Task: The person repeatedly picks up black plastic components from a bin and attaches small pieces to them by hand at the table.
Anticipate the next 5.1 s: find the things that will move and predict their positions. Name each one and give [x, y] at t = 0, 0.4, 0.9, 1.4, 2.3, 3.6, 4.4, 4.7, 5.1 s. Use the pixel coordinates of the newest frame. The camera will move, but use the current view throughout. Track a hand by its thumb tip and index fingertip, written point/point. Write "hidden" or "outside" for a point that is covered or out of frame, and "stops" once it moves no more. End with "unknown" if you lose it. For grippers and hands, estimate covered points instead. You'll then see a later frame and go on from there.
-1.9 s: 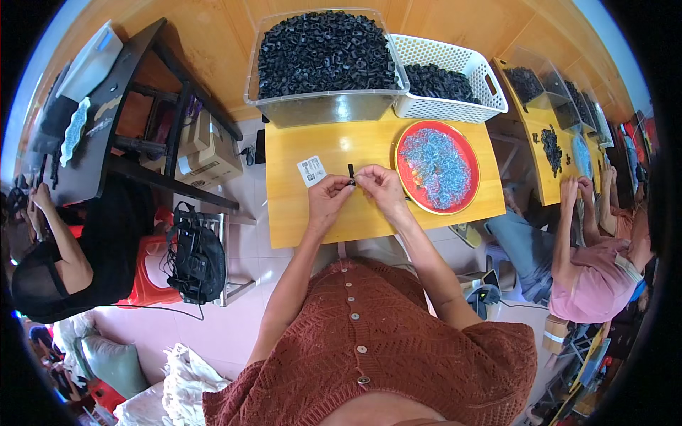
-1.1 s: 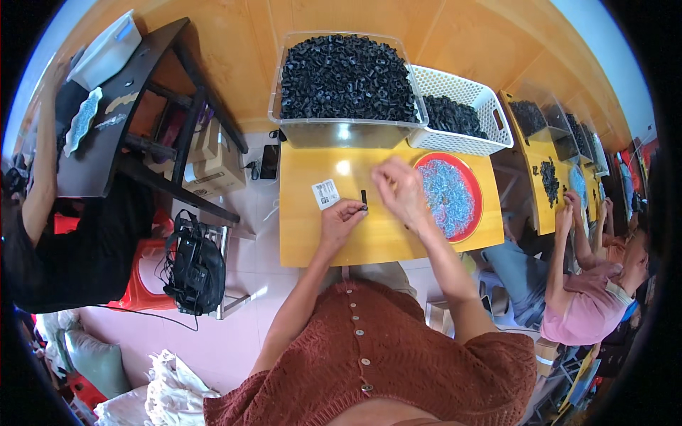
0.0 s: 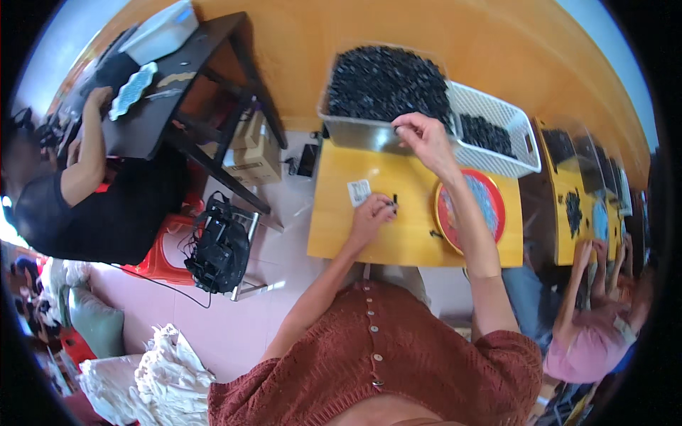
black plastic clip half: [397, 129] [396, 198] [395, 205] [398, 209] [395, 212] hidden hidden hidden hidden
black plastic clip half: hidden hidden hidden hidden hidden hidden hidden [354, 105] [376, 201]
left hand: [389, 206]/[389, 200] [388, 210]/[389, 205] [389, 213]/[391, 207] [392, 216]/[394, 213] [392, 217]/[392, 216] [370, 148]/[371, 146] [339, 102]/[340, 97] [350, 106]/[352, 102] [374, 203]/[376, 196]
right hand: [400, 130]/[394, 126] [402, 201]/[400, 196] [400, 206]/[398, 201] [405, 210]/[402, 206] [399, 213]/[400, 211] [499, 142]/[510, 126] [452, 228]/[451, 222] [457, 222]/[457, 211] [452, 209]/[451, 205]

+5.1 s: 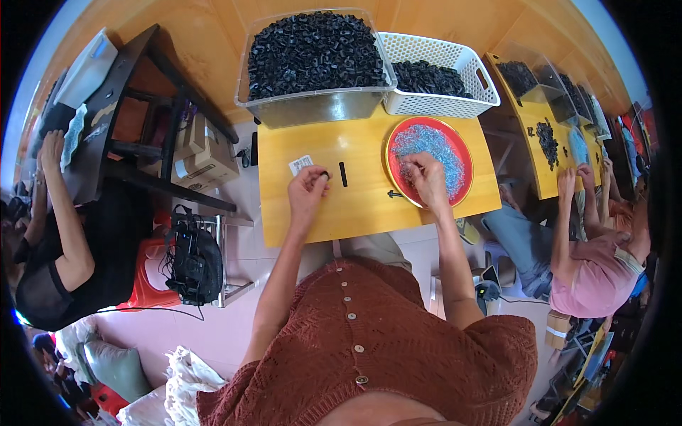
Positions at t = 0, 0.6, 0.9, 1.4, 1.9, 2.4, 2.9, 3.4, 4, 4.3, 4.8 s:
black plastic clip half: [325, 175] [344, 188] [343, 188] [347, 189] [347, 190] [345, 188] stops
black plastic clip half: hidden hidden hidden hidden hidden hidden hidden hidden [287, 79] [344, 171] [344, 181]
left hand: [324, 178]/[324, 170] [345, 192]/[345, 183] stops
right hand: [409, 165]/[407, 161] [357, 186]/[355, 182] [356, 187]/[355, 184] [358, 187]/[355, 184] [357, 185]/[355, 181] [355, 187]/[352, 181] [353, 169]/[348, 165] [278, 75]/[271, 72] [293, 81]/[285, 80] [351, 170]/[346, 165] [351, 183]/[346, 178]

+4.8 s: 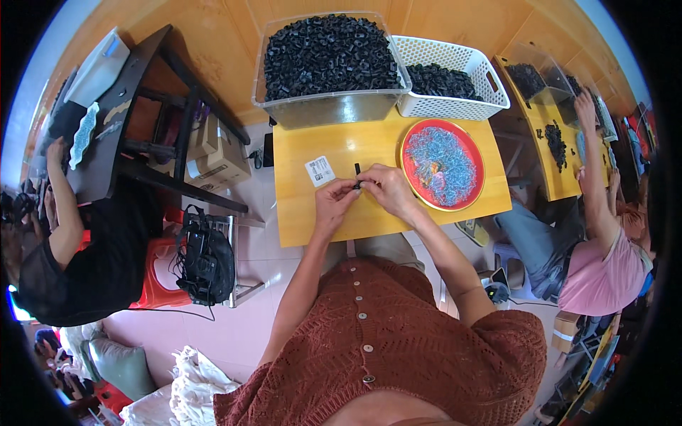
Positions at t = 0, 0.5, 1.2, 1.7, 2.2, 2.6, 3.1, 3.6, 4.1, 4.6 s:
left hand: [358, 192]/[358, 183] [357, 191]/[357, 183] [359, 196]/[360, 193] [358, 195]/[357, 192] [359, 190]/[358, 190] [357, 188]/[358, 186] [355, 181]/[355, 180] [350, 180]/[350, 178] [347, 175]/[346, 168] [313, 100]/[313, 97]
right hand: [366, 183]/[361, 178] [366, 184]/[364, 180] [368, 187]/[367, 187] [365, 189]/[365, 185] [366, 196]/[365, 187] [365, 194]/[362, 186] [358, 187]/[357, 175] [356, 187]/[352, 172] [421, 102]/[427, 86] [434, 147]/[434, 135]

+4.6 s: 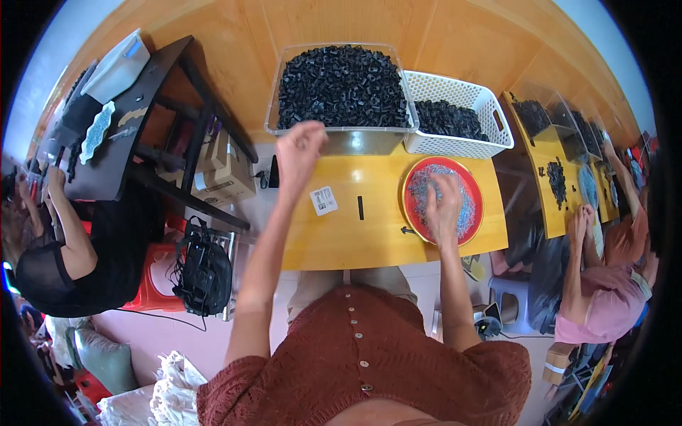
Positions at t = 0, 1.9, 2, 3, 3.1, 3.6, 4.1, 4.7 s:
black plastic clip half: hidden [345, 210] [347, 212] [350, 217] [351, 217] [355, 219] [349, 217] [356, 219]
small metal spring: hidden hidden hidden hidden hidden [401, 215] [364, 221] [360, 221]
left hand: [323, 132]/[323, 128] [339, 206]/[341, 199] [341, 210]/[343, 203] [346, 216]/[347, 211] unknown
right hand: [435, 185]/[436, 174] [421, 216]/[422, 214] [422, 216]/[423, 214] [426, 216]/[425, 211] [427, 213]/[427, 208] [408, 217]/[409, 215] [373, 224]/[368, 218] [370, 221]/[366, 216]

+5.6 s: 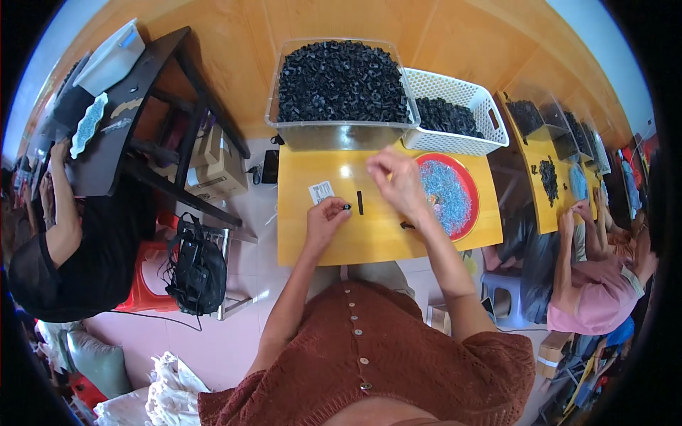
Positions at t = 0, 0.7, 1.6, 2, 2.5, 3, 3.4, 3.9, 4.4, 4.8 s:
black plastic clip half: [346, 207] [348, 211] [351, 213] [358, 218] [361, 218] [362, 221] [363, 224] [368, 223] [363, 224] hidden
left hand: [349, 213]/[347, 206] [349, 215]/[349, 210] [351, 218]/[354, 210] [357, 224]/[361, 215] [361, 223]/[364, 214] [361, 225]/[364, 217] [364, 227]/[367, 222] [368, 227]/[370, 224] [365, 225]/[367, 226] [362, 220]/[365, 221]
right hand: [373, 168]/[371, 165] [337, 90]/[337, 85] [372, 212]/[366, 205] [371, 216]/[365, 209] [372, 217]/[367, 210] [372, 218]/[367, 212] [373, 219]/[373, 217] [377, 221]/[378, 219] [369, 232]/[365, 220] [368, 226]/[367, 220]

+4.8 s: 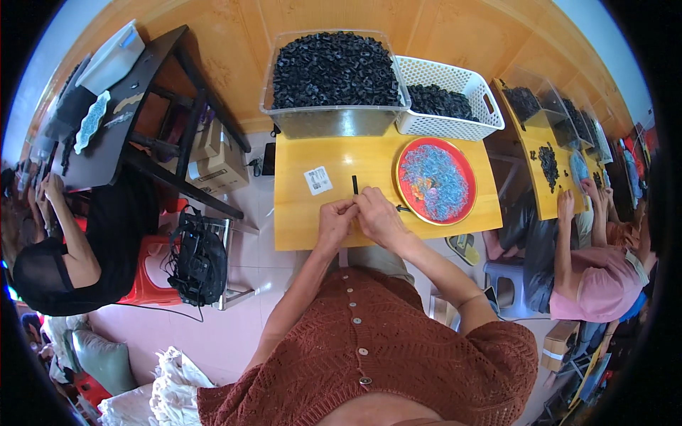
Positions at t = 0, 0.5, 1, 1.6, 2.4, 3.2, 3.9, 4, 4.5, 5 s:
black plastic clip half: hidden hidden hidden [341, 156] [354, 197] [354, 197] [355, 196] [355, 196] [354, 192] [351, 190]
black plastic clip half: hidden hidden hidden hidden hidden hidden hidden hidden [340, 85] [361, 184]
left hand: [357, 204]/[360, 205] [331, 156]/[333, 154] [334, 91]/[331, 88] [342, 157]/[341, 151] [354, 201]/[354, 195] [357, 201]/[357, 195] [357, 202]/[356, 195] [357, 201]/[356, 195] [355, 197]/[355, 192] [351, 195]/[352, 187]
right hand: [363, 210]/[362, 203] [446, 129]/[451, 113] [444, 190]/[445, 185] [417, 193]/[418, 190] [362, 196]/[364, 192] [364, 193]/[364, 190] [338, 96]/[329, 94] [338, 96]/[330, 94] [345, 84]/[337, 83] [365, 185]/[361, 180]

